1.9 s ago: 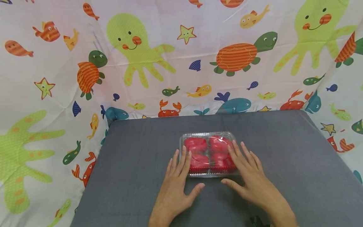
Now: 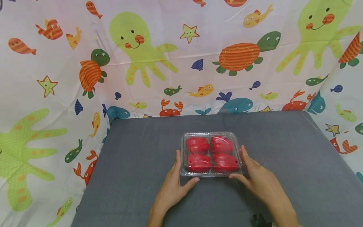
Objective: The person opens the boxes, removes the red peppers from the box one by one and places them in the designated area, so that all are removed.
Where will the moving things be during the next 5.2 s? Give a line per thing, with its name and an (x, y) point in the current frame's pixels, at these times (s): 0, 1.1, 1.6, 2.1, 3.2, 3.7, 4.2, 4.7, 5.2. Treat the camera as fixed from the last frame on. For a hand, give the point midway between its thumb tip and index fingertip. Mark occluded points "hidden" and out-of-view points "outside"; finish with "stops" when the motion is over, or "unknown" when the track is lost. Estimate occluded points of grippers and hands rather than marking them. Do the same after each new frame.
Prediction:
clear plastic clamshell box: (211, 154) (211, 156) (210, 155) (211, 153) (212, 152) (212, 151) (211, 148) (211, 145) (212, 143)
left hand: (190, 162) (183, 154) (184, 150) stops
right hand: (236, 161) (237, 163) (238, 161) (240, 156) (242, 138) (242, 134) (240, 129) (240, 127) (236, 124)

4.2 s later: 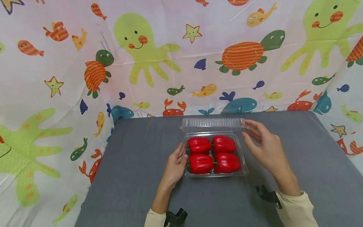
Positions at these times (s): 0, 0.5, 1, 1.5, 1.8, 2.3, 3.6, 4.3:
clear plastic clamshell box: (214, 148) (214, 145) (214, 143) (214, 140) (213, 139) (214, 138) stops
right hand: (243, 129) (243, 127) (239, 124) (237, 124) (237, 123) unknown

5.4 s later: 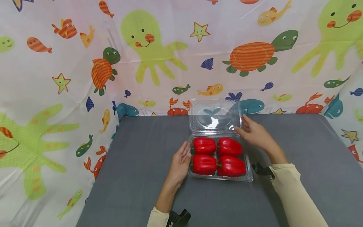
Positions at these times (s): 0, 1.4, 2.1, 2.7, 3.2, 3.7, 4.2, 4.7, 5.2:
right hand: (240, 121) (229, 161) (228, 166) (227, 165) (227, 166) (228, 166) (229, 165) (230, 165) (231, 163)

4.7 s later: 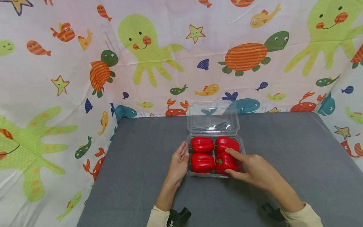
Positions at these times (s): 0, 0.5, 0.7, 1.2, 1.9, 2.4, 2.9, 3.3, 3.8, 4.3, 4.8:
red bell pepper: (228, 163) (228, 160) (229, 158) (240, 148) (254, 140) (259, 141) stops
right hand: (227, 162) (228, 160) (230, 158) (239, 148) (253, 139) (257, 141) (255, 143) (255, 143) (252, 141) stops

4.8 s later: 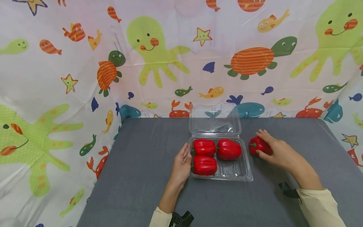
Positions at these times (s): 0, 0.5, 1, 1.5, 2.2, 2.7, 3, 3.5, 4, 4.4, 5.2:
red bell pepper: (229, 149) (229, 149) (229, 149) (229, 149) (229, 149) (229, 149) (229, 149) (229, 149) (230, 148) (231, 147) (233, 142)
right hand: (256, 144) (249, 143) (231, 146) (226, 149) (225, 148) (224, 149) (224, 149) (223, 149) (225, 149) (226, 148) (231, 145)

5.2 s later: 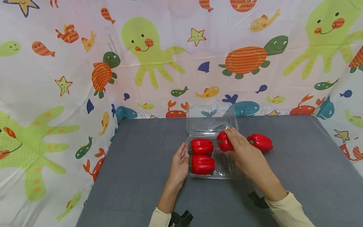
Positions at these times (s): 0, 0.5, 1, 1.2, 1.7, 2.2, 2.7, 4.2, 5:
red bell pepper: (229, 141) (234, 139) (244, 136) (248, 134) (256, 132) (265, 133) (276, 134) (288, 141) (288, 143)
right hand: (227, 143) (234, 142) (245, 139) (249, 137) (258, 134) (269, 135) (278, 135) (288, 143) (287, 143)

